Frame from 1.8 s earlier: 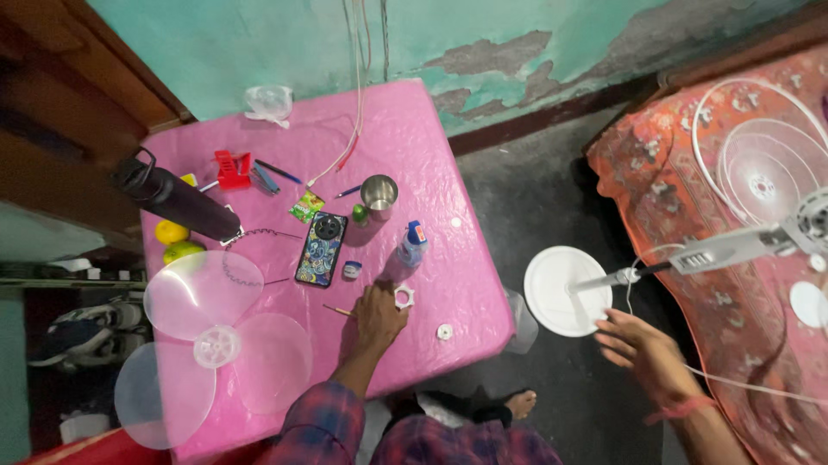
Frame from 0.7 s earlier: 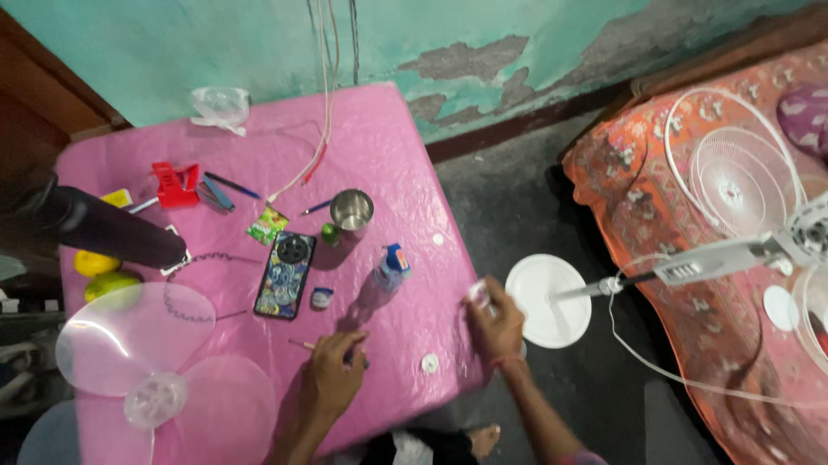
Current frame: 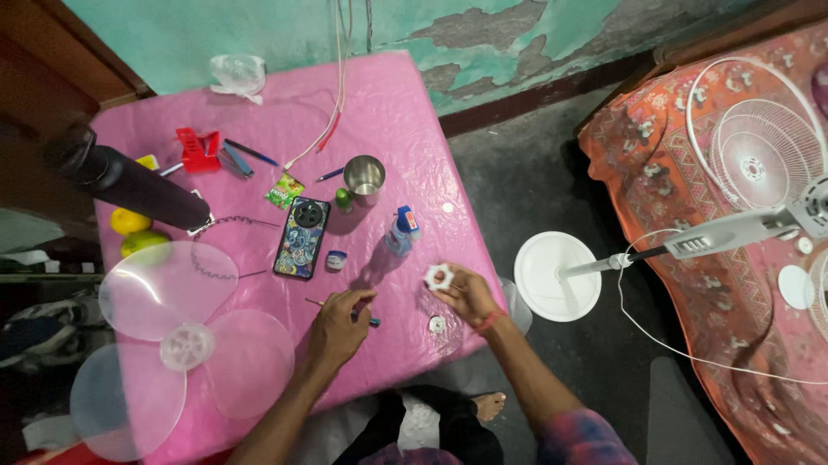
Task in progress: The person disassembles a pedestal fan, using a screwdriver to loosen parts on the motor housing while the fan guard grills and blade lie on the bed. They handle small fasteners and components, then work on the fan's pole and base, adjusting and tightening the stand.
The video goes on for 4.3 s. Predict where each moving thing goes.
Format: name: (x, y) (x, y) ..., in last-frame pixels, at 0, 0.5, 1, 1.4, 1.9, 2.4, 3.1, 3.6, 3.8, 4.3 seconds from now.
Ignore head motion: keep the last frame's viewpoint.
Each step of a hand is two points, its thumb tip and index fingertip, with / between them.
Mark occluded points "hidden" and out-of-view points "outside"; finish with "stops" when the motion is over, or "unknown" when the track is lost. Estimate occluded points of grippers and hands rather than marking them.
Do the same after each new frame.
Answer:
white star-shaped plastic lock nut: (439, 276) (420, 273) (420, 273) (420, 273) (420, 273) (420, 273) hidden hidden hidden hidden
small white knob screw: (437, 324) (437, 324) (455, 300) (489, 274) (503, 266) (503, 266) (601, 283) (696, 299) (755, 312) (741, 279)
white pedestal fan stand with motor: (714, 235) (714, 235) (714, 235) (714, 235) (714, 235) (714, 235) (714, 235) (714, 235) (711, 230) (685, 231)
left hand: (369, 307)/(370, 293) (377, 308)/(382, 297) (447, 298)/(451, 280) (459, 305)/(457, 276) (493, 389)/(501, 379) (492, 259)/(489, 239) (486, 265)/(476, 249) (580, 282)/(575, 264) (707, 265)/(661, 220) (686, 238)/(687, 209)
right hand: (455, 272)/(441, 266) (451, 331)/(439, 303) (466, 303)/(464, 304) (512, 290)/(518, 276) (502, 317)/(491, 322) (514, 290)/(515, 282) (490, 286)/(488, 290) (674, 299)/(667, 288) (729, 316)/(725, 305) (710, 282)/(708, 269)

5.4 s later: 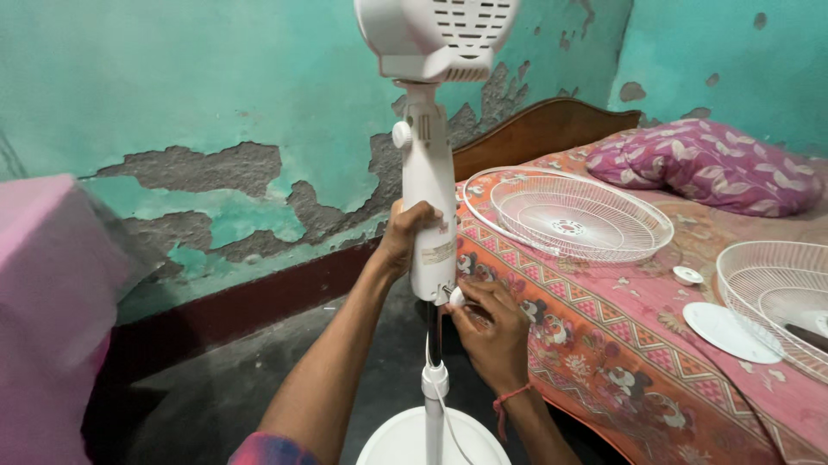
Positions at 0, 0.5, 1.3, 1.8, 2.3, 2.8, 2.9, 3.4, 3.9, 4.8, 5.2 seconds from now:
left hand: (431, 211)/(443, 213) (409, 198)/(446, 190) (351, 212)/(423, 197) (453, 295)/(438, 250) (454, 297)/(457, 258) (452, 302)/(417, 234) (459, 304)/(408, 232) (442, 302)/(418, 234) (440, 311)/(415, 237) (444, 314)/(419, 245) (441, 315)/(419, 252)
right hand: (452, 307)/(459, 281) (450, 302)/(457, 279) (459, 298)/(456, 277) (468, 261)/(466, 304) (459, 298)/(464, 274) (458, 273)/(464, 311) (463, 264)/(464, 308) (468, 277)/(459, 291) (467, 277)/(471, 297) (459, 275)/(461, 279) (460, 271)/(457, 288)

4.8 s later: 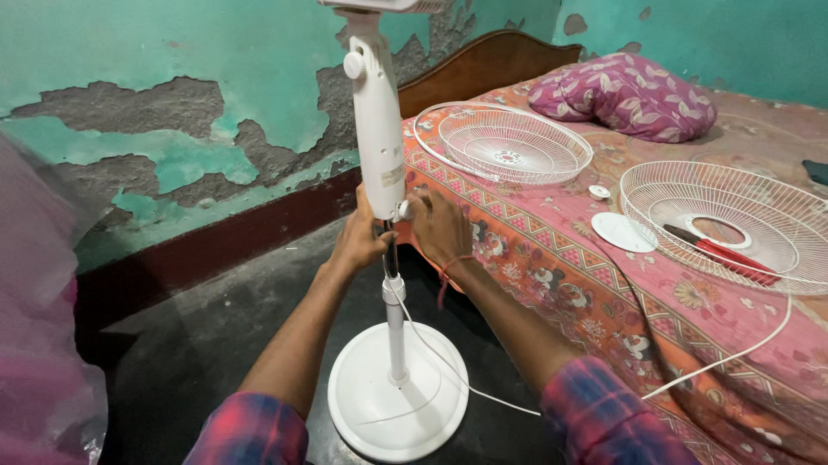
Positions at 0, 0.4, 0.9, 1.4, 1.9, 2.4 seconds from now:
left hand: (397, 234)/(372, 173) (395, 235)/(372, 180) (394, 236)/(370, 188) (396, 236)/(371, 191) (396, 237)/(373, 193) (395, 236)/(366, 186)
right hand: (408, 197)/(411, 202) (409, 195)/(408, 212) (407, 205)/(411, 217) (412, 195)/(416, 220) (420, 188)/(422, 219) (408, 199)/(413, 213)

